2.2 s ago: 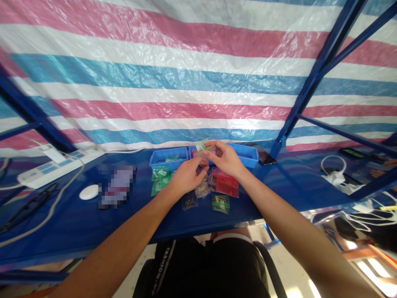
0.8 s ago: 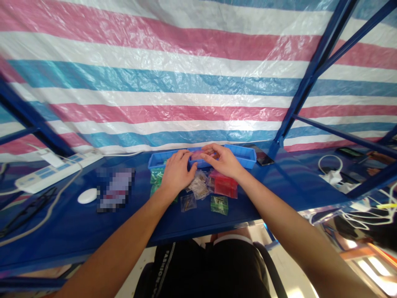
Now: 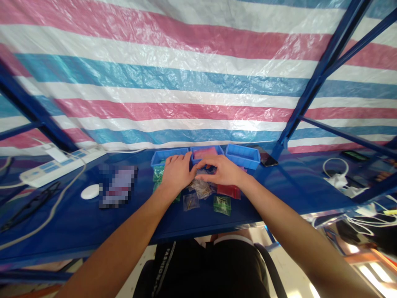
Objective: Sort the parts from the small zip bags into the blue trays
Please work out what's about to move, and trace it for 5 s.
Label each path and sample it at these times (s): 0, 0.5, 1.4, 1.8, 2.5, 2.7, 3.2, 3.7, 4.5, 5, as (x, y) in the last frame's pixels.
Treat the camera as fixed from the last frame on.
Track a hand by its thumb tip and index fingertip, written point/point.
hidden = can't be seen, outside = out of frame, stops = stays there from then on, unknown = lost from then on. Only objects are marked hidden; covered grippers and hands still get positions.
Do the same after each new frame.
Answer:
small clear zip bag of parts: hidden (201, 180) (201, 179) (205, 168) (202, 156) stops
left hand: (196, 165)/(193, 154) (195, 152)/(199, 149) (201, 155)/(204, 154) (202, 156)/(205, 155) (206, 161)/(205, 150) (209, 164)/(207, 148) (205, 160)/(210, 154) (204, 157)/(205, 156) (204, 159)/(207, 158) (204, 157)/(204, 156)
right hand: (198, 179)/(196, 173) (195, 196)/(189, 184) (197, 187)/(189, 183) (202, 170)/(197, 172) (205, 157)/(206, 153) (206, 155)/(207, 149) (208, 151)/(208, 151) (206, 155)/(204, 154) stops

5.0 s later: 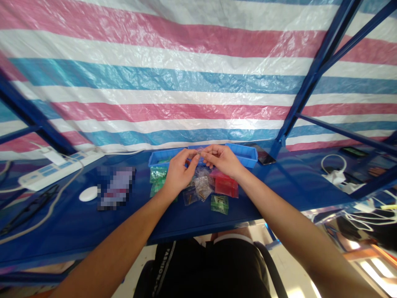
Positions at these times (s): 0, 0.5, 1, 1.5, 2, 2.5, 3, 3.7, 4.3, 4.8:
small clear zip bag of parts: (200, 154) (199, 153) (201, 153) (220, 146) hidden hidden hidden hidden hidden hidden
pink-red zip bag: (224, 172) (224, 172) (224, 172) (224, 172) (224, 172) (224, 172) (224, 172) (221, 171) (205, 158) (205, 153)
left hand: (200, 157)/(200, 156) (199, 156)/(200, 157) (200, 158)/(201, 152) (208, 169)/(211, 165) (218, 191)/(222, 178) (215, 183)/(220, 178) (213, 180)/(218, 178) (209, 176)/(216, 174) (197, 158)/(197, 149) (199, 157)/(194, 144)
right hand: (201, 155)/(202, 156) (201, 155)/(202, 157) (203, 152)/(205, 155) (220, 145)/(220, 148) (226, 148)/(223, 147) (226, 149)/(225, 151) (221, 149)/(225, 152) (216, 147)/(218, 150) (199, 163)/(198, 154) (201, 160)/(201, 151)

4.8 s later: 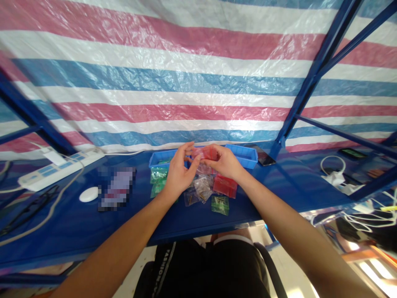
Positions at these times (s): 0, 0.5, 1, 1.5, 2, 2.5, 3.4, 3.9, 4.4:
pink-red zip bag: (206, 154) (208, 150) (206, 149) (207, 147) (207, 148) (207, 151) (203, 156) (210, 164) (211, 165)
left hand: (200, 157)/(195, 144) (201, 159)/(198, 147) (200, 158)/(196, 146) (201, 159)/(196, 143) (210, 166)/(203, 144) (201, 164)/(206, 153) (205, 161)/(204, 156) (216, 179)/(214, 155) (217, 181)/(215, 157)
right hand: (202, 161)/(202, 152) (204, 155)/(205, 149) (203, 157)/(202, 149) (203, 157)/(203, 151) (204, 157)/(205, 149) (204, 158)/(204, 148) (205, 154)/(204, 154) (208, 150)/(207, 148) (211, 147)/(209, 148)

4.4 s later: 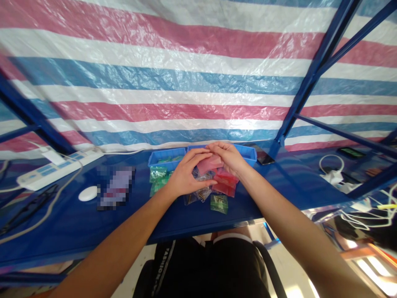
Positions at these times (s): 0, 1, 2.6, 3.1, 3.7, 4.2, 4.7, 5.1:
pink-red zip bag: (210, 164) (200, 156) (203, 143) (205, 139) (203, 146) (199, 151) (198, 154) (198, 154)
left hand: (216, 180)/(214, 156) (202, 158)/(195, 143) unknown
right hand: (210, 146)/(208, 148) (202, 157)/(203, 159) (210, 144)/(215, 140) (213, 146)/(216, 136) (213, 147)/(215, 135) (212, 145)/(211, 137) (198, 181)/(198, 170) (200, 180)/(198, 174)

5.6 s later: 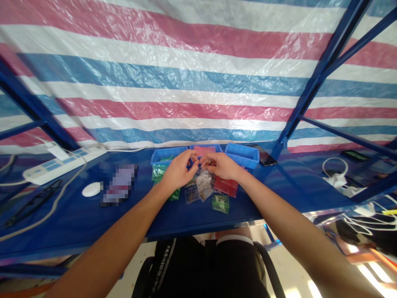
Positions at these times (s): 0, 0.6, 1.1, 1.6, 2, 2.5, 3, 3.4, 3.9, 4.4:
small clear zip bag of parts: (202, 164) (202, 154) (211, 145) (212, 145) (209, 153) hidden hidden hidden hidden hidden
small clear zip bag of parts: hidden hidden hidden hidden hidden (202, 179) (201, 176) (204, 156) (206, 151) (204, 151)
left hand: (198, 163)/(199, 158) (201, 166)/(201, 146) (191, 153)/(196, 148) (196, 159)/(199, 166) (183, 159)/(191, 156) (191, 160)/(198, 158) (198, 160)/(196, 168) (193, 158)/(195, 142) (204, 166)/(206, 162) (201, 162)/(202, 150)
right hand: (204, 168)/(199, 165) (206, 154)/(207, 147) (213, 144)/(217, 138) (215, 142)/(219, 138) (213, 146)/(213, 144) (203, 176)/(204, 168) (205, 179)/(201, 175) (208, 158)/(205, 149) (210, 150)/(211, 144) (209, 150)/(210, 145)

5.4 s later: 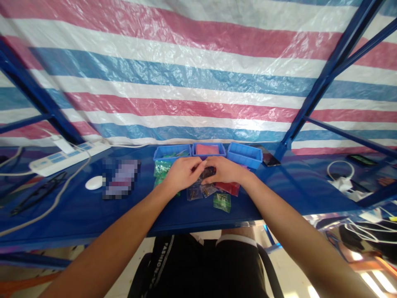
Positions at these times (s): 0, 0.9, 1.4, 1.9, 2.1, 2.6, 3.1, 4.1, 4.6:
small clear zip bag of parts: (208, 173) (203, 172) (202, 171) (205, 156) (203, 155) (206, 155) (203, 158) stops
left hand: (205, 164)/(200, 171) (193, 159)/(206, 147) (196, 159)/(208, 152) (203, 160)/(206, 151) (201, 159)/(204, 150) (203, 163)/(208, 154) (199, 158)/(203, 156) (202, 162)/(208, 153) (201, 157)/(203, 154)
right hand: (203, 182)/(201, 174) (207, 174)/(202, 173) (207, 175)/(200, 173) (208, 155)/(206, 149) (206, 158)/(204, 149) (207, 154)/(208, 146) (205, 156)/(204, 153) (207, 157)/(203, 148) (205, 155)/(202, 154)

